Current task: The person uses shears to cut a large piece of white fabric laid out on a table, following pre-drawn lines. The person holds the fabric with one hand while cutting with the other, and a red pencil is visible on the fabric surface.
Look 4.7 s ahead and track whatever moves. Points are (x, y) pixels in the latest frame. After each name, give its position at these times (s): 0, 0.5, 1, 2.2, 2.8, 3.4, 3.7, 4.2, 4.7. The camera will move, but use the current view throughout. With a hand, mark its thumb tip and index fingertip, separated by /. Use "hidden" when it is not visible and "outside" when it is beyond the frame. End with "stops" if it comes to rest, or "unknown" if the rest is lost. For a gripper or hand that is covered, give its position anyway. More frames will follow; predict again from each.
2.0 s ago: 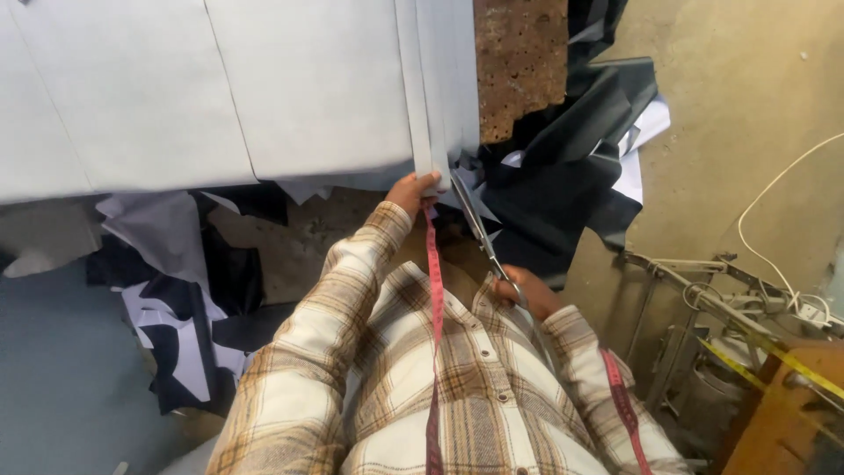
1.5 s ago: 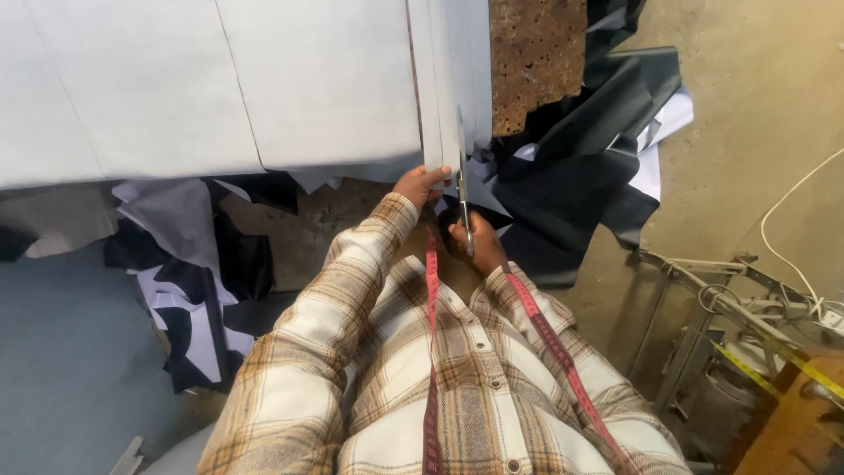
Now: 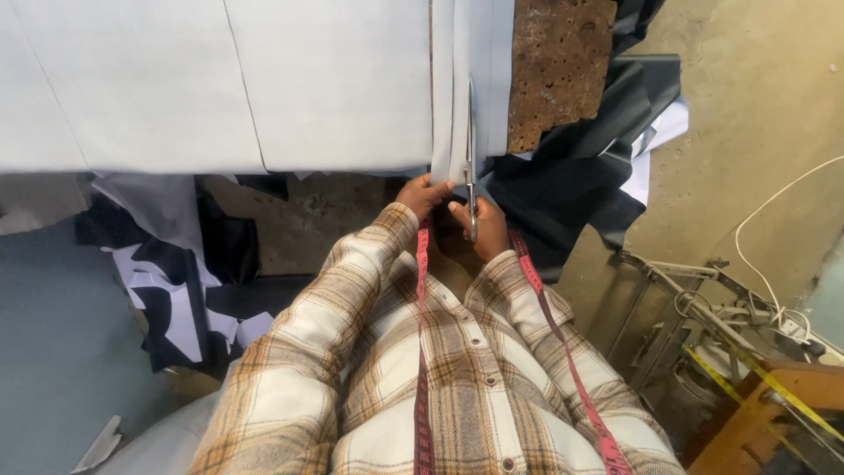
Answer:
large metal shears: (471, 165) (470, 136) (470, 101) (474, 22) outside outside outside outside outside
narrow white fabric strip: (460, 86) (462, 83) (462, 82) (466, 75) (466, 93) outside stops
left hand: (457, 185)/(453, 182) (457, 188)/(450, 187) (454, 189)/(448, 188) (452, 192)/(446, 192) (452, 192)/(445, 192) (455, 149)/(442, 153) (482, 121)/(481, 76) (486, 135)/(492, 91) (485, 131)/(493, 85)
right hand: (448, 203)/(463, 217) (449, 172)/(463, 188) (449, 137)/(463, 157) (453, 69)/(468, 88) (453, 30)/(466, 50) (455, 33)/(465, 47) (453, 31)/(465, 48) outside/(467, 16) outside

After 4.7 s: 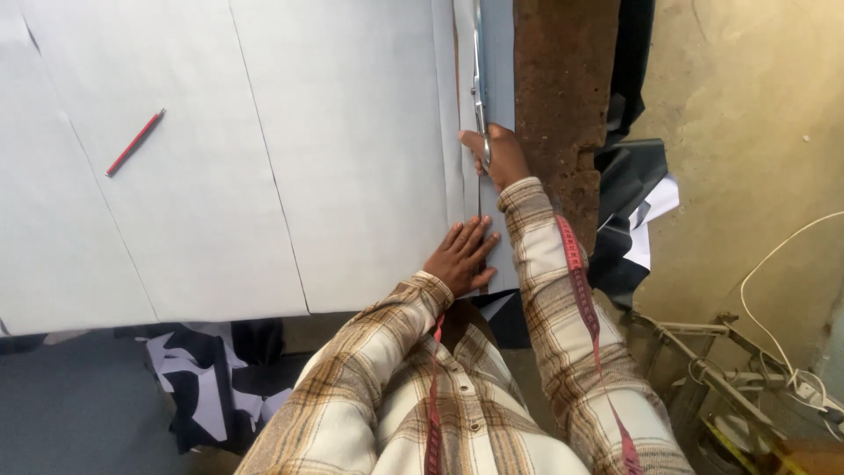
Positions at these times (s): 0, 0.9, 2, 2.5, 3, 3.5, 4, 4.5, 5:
large metal shears: (477, 92) (471, 40) outside outside outside outside (490, 156) (561, 337) (548, 357)
wider white fabric strip: (498, 106) (498, 106) (498, 106) (498, 106) (498, 106) (498, 106) (498, 106) (491, 187) (500, 217)
left hand: (497, 267)/(501, 233) (497, 263)/(502, 229) (496, 259)/(501, 226) (496, 262)/(499, 227) (495, 261)/(499, 227) (496, 265)/(500, 230) (494, 261)/(493, 241) (503, 279)/(479, 264) (514, 313)/(508, 302)
right hand: (463, 137)/(473, 150) (457, 90)/(466, 101) (455, 0)/(464, 12) outside outside outside (482, 202)/(497, 212) (574, 383)/(576, 381) (558, 396)/(565, 392)

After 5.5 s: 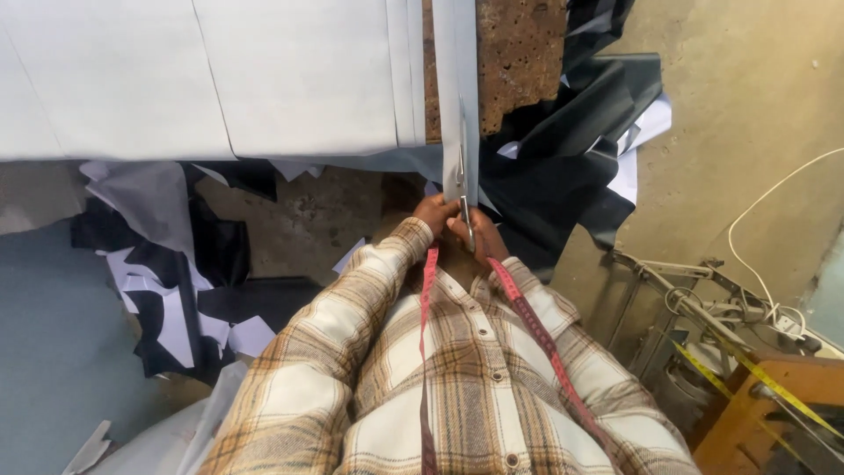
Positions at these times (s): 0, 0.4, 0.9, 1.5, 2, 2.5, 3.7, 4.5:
large metal shears: (463, 178) (462, 180) (459, 157) (456, 123) (457, 83) (455, 34) outside outside
wider white fabric strip: (458, 86) (457, 88) (456, 71) (452, 78) (454, 70) (454, 70) (442, 0) outside
left hand: (464, 204)/(465, 201) (464, 208)/(464, 207) (460, 209)/(462, 210) (461, 207)/(461, 206) (461, 207)/(462, 204) (463, 209)/(461, 205) (454, 210)/(454, 207) (445, 124)/(442, 72)
right hand: (445, 223)/(451, 228) (441, 215)/(448, 217) (442, 196)/(449, 208) (438, 159)/(453, 178) (438, 125)/(454, 142) (437, 79)/(455, 99) (426, 12)/(442, 32) (429, 6)/(434, 20)

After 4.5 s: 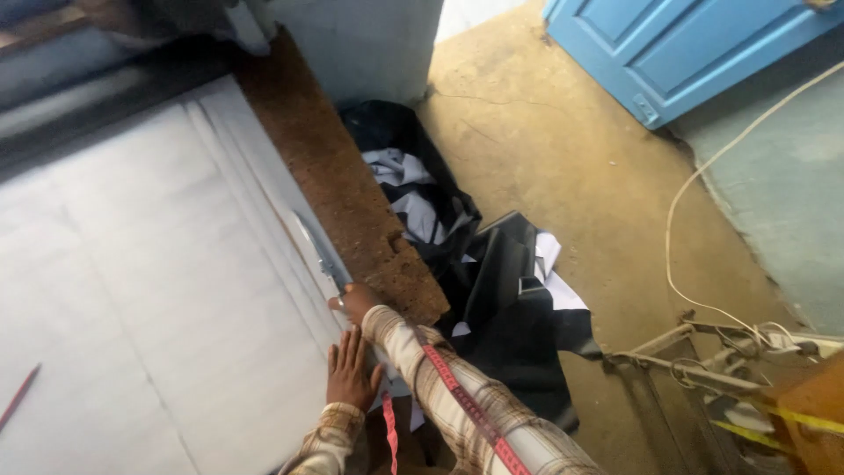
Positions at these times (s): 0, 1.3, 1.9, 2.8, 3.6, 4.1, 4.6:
large metal shears: (324, 261) (330, 261) (316, 240) (302, 217) (298, 213) (298, 214) (290, 199)
left hand: (383, 362)/(362, 330) (404, 371)/(379, 332) stops
right hand: (330, 302)/(339, 306) (336, 294)/(345, 303) (320, 277)/(334, 282) (309, 252)/(318, 255) (303, 250)/(315, 254) (303, 249)/(315, 253) (290, 232)/(306, 237)

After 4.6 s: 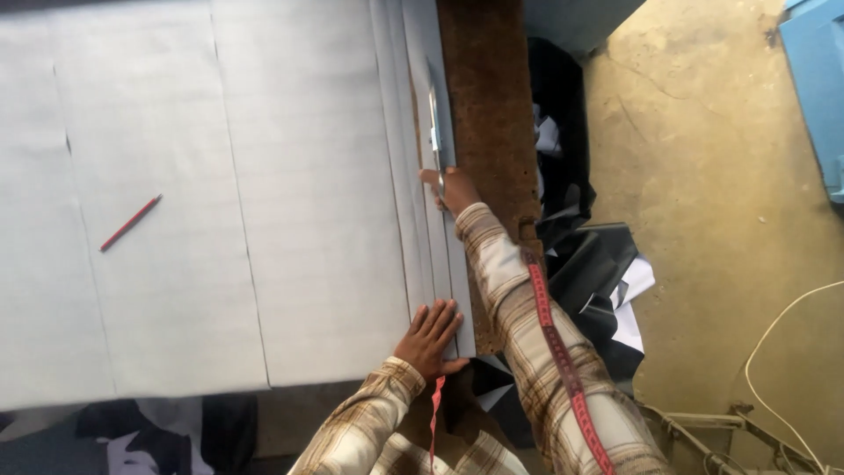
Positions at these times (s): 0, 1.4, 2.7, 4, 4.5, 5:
large metal shears: (435, 139) (427, 86) (420, 37) (457, 322) (458, 426) outside
left hand: (470, 362)/(462, 316) (469, 359)/(461, 313) (467, 362)/(459, 314) (410, 430)/(413, 424) outside outside/(271, 472)
right hand: (420, 174)/(433, 185) (414, 122)/(425, 132) (408, 75)/(418, 83) (445, 369)/(455, 369) unknown

